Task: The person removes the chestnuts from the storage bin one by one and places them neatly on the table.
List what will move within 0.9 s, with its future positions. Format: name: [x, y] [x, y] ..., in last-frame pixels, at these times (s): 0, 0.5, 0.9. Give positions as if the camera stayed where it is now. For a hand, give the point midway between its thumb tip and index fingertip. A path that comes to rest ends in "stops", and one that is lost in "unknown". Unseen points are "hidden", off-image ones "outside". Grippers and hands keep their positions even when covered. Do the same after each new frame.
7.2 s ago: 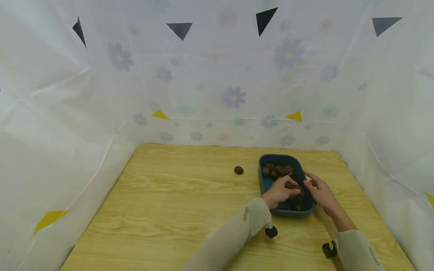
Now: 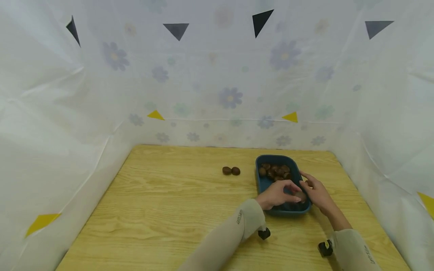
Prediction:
brown chestnut: [300, 197] [295, 187] [281, 174]
left hand: [303, 197] [297, 186] [284, 174]

